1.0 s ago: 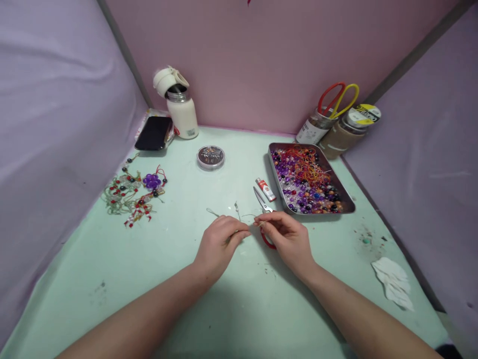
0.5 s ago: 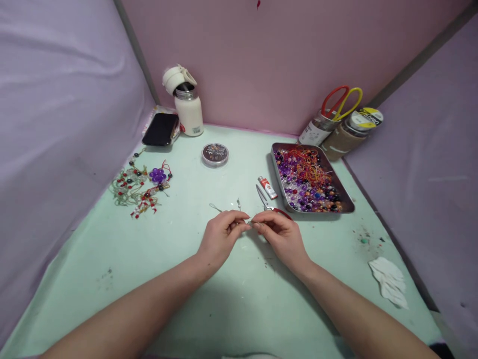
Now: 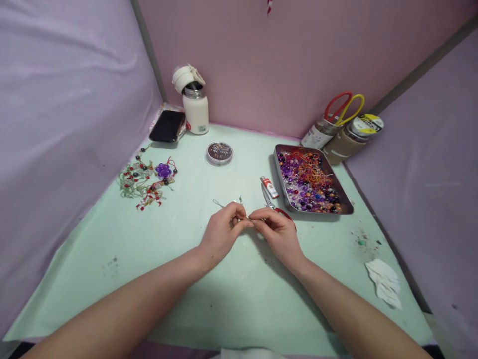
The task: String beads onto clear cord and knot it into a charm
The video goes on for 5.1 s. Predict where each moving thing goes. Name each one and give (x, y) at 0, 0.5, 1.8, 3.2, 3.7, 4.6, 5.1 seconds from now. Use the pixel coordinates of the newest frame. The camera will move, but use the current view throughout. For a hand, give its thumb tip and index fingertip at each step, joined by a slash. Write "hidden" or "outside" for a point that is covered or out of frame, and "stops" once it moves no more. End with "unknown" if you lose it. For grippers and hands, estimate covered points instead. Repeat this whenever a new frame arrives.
green cord with beads: (241, 216) (242, 219) (243, 210) (244, 212) (245, 213) (249, 218) (246, 226)
left hand: (250, 222)/(244, 220) (252, 226)/(245, 220) (252, 219)/(254, 215) (254, 220)/(255, 222) (253, 223)/(255, 225) (255, 220)/(255, 219) (253, 215)/(252, 218)
right hand: (253, 220)/(250, 220) (255, 223)/(251, 225) (256, 215)/(254, 219) (261, 213)/(259, 203) (263, 223)/(257, 214) (263, 219)/(262, 223) (263, 221)/(260, 220)

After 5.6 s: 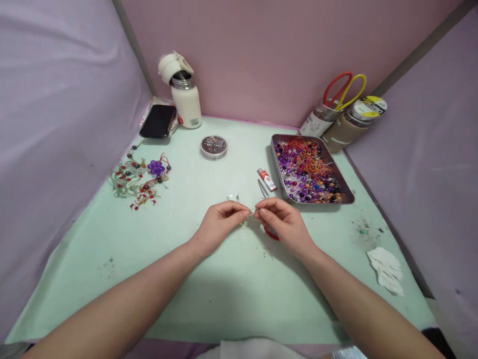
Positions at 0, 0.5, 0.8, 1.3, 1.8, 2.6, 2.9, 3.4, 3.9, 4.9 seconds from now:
green cord with beads: (244, 220) (247, 218) (247, 219) (250, 218) (250, 218) (247, 223) (243, 221) (242, 227) (239, 227) (241, 234)
right hand: (259, 209)/(256, 208) (260, 207)/(258, 205) (256, 209)/(255, 206) (251, 217)/(255, 215) (252, 214)/(255, 212) (257, 214)/(256, 214) (259, 211)/(256, 211) (254, 219)/(250, 221) (261, 210)/(261, 215) (262, 204)/(264, 208)

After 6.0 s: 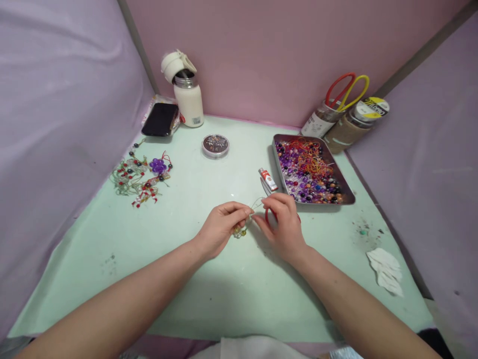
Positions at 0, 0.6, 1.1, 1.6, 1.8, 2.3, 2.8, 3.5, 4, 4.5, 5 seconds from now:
green cord with beads: (240, 229) (243, 226) (244, 224) (247, 220) (249, 219) (252, 219) (250, 227) (246, 231) (251, 230) stops
left hand: (251, 210)/(251, 214) (251, 210)/(251, 215) (248, 211)/(251, 215) (250, 214)/(253, 218) (251, 215)/(255, 220) (252, 217)/(255, 221) (255, 219)/(256, 224) (256, 216)/(254, 221) (258, 222)/(257, 227) stops
right hand: (259, 214)/(259, 203) (256, 213)/(255, 217) (257, 214)/(258, 223) (256, 217)/(258, 227) (257, 215)/(261, 226) (259, 209)/(260, 216) (262, 210)/(265, 214) (263, 209)/(266, 212) (259, 213)/(263, 209) (259, 212)/(262, 205) (259, 214)/(265, 203)

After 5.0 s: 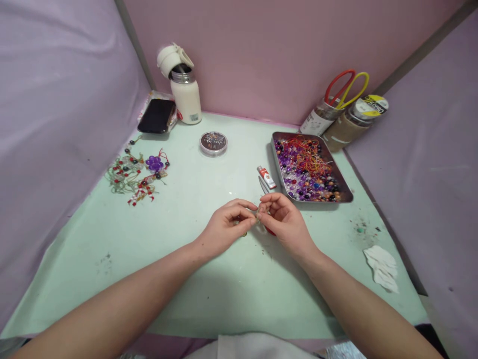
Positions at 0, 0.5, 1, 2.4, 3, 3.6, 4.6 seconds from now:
green cord with beads: (249, 228) (241, 227) (241, 228) (242, 236) stops
left hand: (256, 220)/(256, 225) (249, 210)/(248, 215) (249, 208)/(249, 213) (259, 226)/(255, 232) (251, 213)/(250, 217) (248, 211)/(248, 214) (251, 211)/(248, 220)
right hand: (257, 212)/(263, 201) (259, 210)/(265, 201) (264, 205)/(262, 202) (259, 221)/(251, 221) (254, 216)/(255, 217) (253, 216)/(257, 222) (260, 206)/(264, 220)

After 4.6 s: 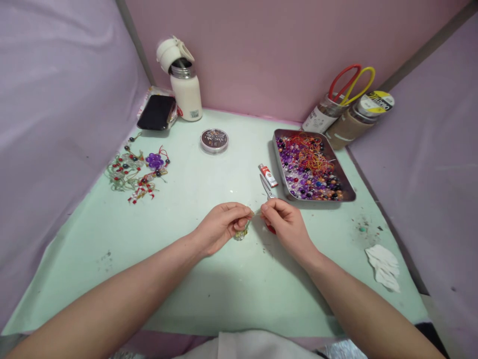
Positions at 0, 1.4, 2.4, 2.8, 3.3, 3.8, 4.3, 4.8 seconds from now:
left hand: (252, 209)/(249, 218) (251, 215)/(252, 217) (255, 219)/(252, 219) (253, 219)/(252, 219) (256, 219)/(253, 222) (256, 215)/(253, 218) (254, 214)/(252, 217) (251, 209)/(248, 212)
right hand: (261, 205)/(266, 218) (260, 215)/(256, 215) (260, 215)/(256, 217) (259, 215)/(256, 217) (259, 215)/(256, 217) (260, 215)/(256, 218) (261, 215)/(256, 217) (268, 205)/(264, 203)

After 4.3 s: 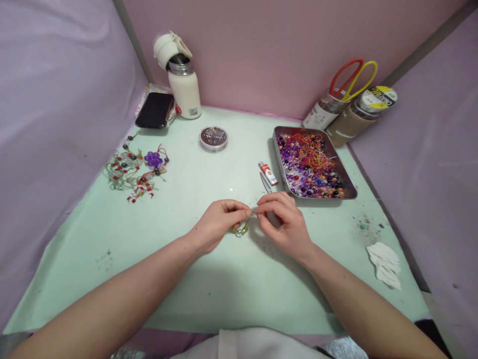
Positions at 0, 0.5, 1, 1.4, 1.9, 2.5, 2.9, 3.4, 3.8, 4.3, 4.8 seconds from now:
right hand: (261, 213)/(256, 215) (268, 203)/(264, 201) (260, 210)/(256, 211) (258, 213)/(253, 215) (257, 213)/(256, 213) (261, 213)/(263, 214) (255, 215)/(262, 218) (256, 212)/(259, 211) (263, 201)/(266, 205) (262, 203)/(265, 208) (261, 207)/(263, 196)

